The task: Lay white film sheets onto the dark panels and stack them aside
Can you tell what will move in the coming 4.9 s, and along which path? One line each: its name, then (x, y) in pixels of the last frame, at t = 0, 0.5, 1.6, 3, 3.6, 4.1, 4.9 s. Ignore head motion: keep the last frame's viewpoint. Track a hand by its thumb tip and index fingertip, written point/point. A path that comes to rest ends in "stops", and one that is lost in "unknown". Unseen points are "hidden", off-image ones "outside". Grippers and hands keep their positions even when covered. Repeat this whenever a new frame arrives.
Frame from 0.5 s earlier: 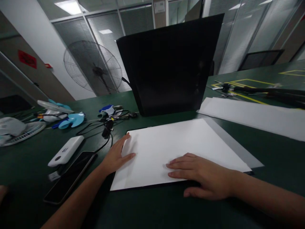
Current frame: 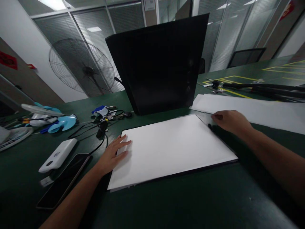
translucent white film sheet: (248, 111) (262, 119) (167, 146) (169, 142) (166, 135) (169, 139) (168, 142)
left hand: (127, 152)/(130, 142) (129, 153)/(130, 142) (126, 145)/(120, 132) (127, 143)/(128, 135) (123, 144)/(127, 137) (124, 142)/(128, 140) (124, 144)/(127, 140)
right hand: (213, 118)/(215, 117) (224, 117)/(224, 117) (191, 143)/(184, 134) (203, 121)/(198, 117) (202, 124)/(196, 117) (203, 122)/(198, 116) (211, 116)/(206, 111)

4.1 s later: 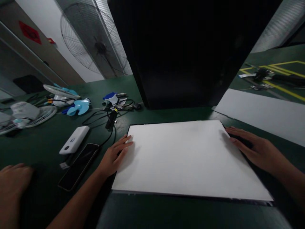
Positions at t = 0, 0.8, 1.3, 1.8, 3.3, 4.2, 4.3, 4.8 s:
dark flat panel: hidden hidden hidden hidden hidden (188, 159) (195, 160) outside
translucent white film sheet: (264, 114) (264, 114) (291, 129) (239, 145) (185, 152) (187, 144) (193, 144) (287, 179)
left hand: (128, 148)/(134, 143) (128, 150)/(133, 143) (126, 153)/(132, 144) (132, 155)/(134, 143) (121, 153)/(132, 143) (125, 157)/(134, 145) (127, 160)/(135, 147) (202, 161)/(211, 146)
right hand: (233, 141)/(225, 129) (248, 136)/(241, 125) (257, 138)/(257, 133) (234, 177)/(221, 166) outside/(156, 218) (206, 200)/(198, 198) (223, 197)/(214, 194) unknown

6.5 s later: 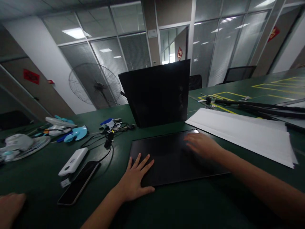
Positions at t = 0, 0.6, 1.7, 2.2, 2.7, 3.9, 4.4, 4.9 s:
translucent white film sheet: hidden hidden (201, 125) (201, 125) (201, 125) hidden (157, 147) (168, 146)
translucent white film sheet: (243, 132) (228, 129) (170, 144) (166, 146) (168, 147) (141, 167) stops
left hand: (155, 192)/(154, 161) (140, 175)/(142, 153) (145, 175)/(148, 161) (141, 172)/(147, 160) (141, 181)/(146, 165) (132, 161)/(135, 152) (133, 163)/(137, 148) (135, 159)/(133, 146)
right hand: (189, 146)/(185, 142) (211, 129)/(211, 129) (164, 168)/(159, 162) (172, 151)/(170, 144) unknown

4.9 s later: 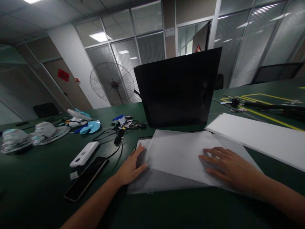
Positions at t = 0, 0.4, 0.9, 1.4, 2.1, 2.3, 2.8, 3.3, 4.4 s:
translucent white film sheet: (262, 137) (262, 137) (262, 137) (262, 137) (262, 137) (262, 137) (262, 137) (265, 140) (189, 161)
translucent white film sheet: (195, 156) (187, 157) (181, 160) (182, 160) (181, 159) (182, 158) (182, 158) (182, 158) hidden
left hand: (146, 163)/(144, 147) (148, 167)/(149, 155) (145, 161)/(148, 162) (142, 158)/(142, 155) (143, 161)/(143, 149) (146, 172)/(148, 154) (151, 194)/(161, 171) (150, 195)/(159, 170) (147, 165)/(151, 164)
right hand: (208, 170)/(199, 156) (211, 169)/(200, 155) (217, 152)/(219, 144) (216, 156)/(210, 144) (216, 160)/(207, 147) (217, 160)/(208, 147) (219, 155)/(212, 144) (244, 140)/(247, 142) (216, 156)/(214, 152)

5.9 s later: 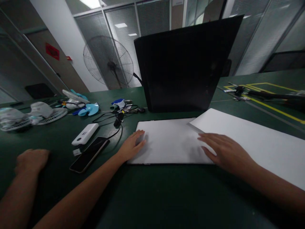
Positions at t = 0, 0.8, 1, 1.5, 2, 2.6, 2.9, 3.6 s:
opaque white sheet: (248, 140) (189, 143) (188, 141) (182, 142) (182, 139) (181, 138) (181, 138) (177, 132)
left hand: (146, 141)/(146, 133) (150, 149)/(148, 133) (149, 147)/(146, 132) (145, 142)/(144, 132) (143, 145)/(148, 136) (140, 140)/(145, 135) (135, 138)/(143, 135) (134, 147)/(141, 132)
right hand: (205, 149)/(199, 140) (194, 177)/(180, 170) (196, 174)/(182, 158) (194, 170)/(186, 152) (194, 165)/(183, 148) (197, 165)/(185, 152) (201, 165)/(188, 163) (210, 162)/(196, 159)

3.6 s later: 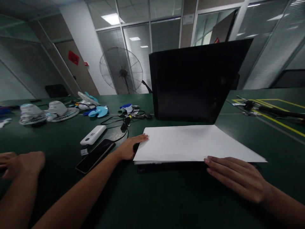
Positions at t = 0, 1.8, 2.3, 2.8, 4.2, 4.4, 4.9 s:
dark flat panel: (191, 165) hidden hidden hidden (184, 153) stops
opaque white sheet: (190, 142) hidden hidden (278, 151) (267, 143) (253, 152) (200, 155)
left hand: (142, 153)/(150, 139) (150, 152)/(155, 145) (150, 152)/(155, 146) (139, 137)/(145, 135) (152, 150)/(157, 144) (151, 147)/(151, 131) (153, 149)/(152, 137)

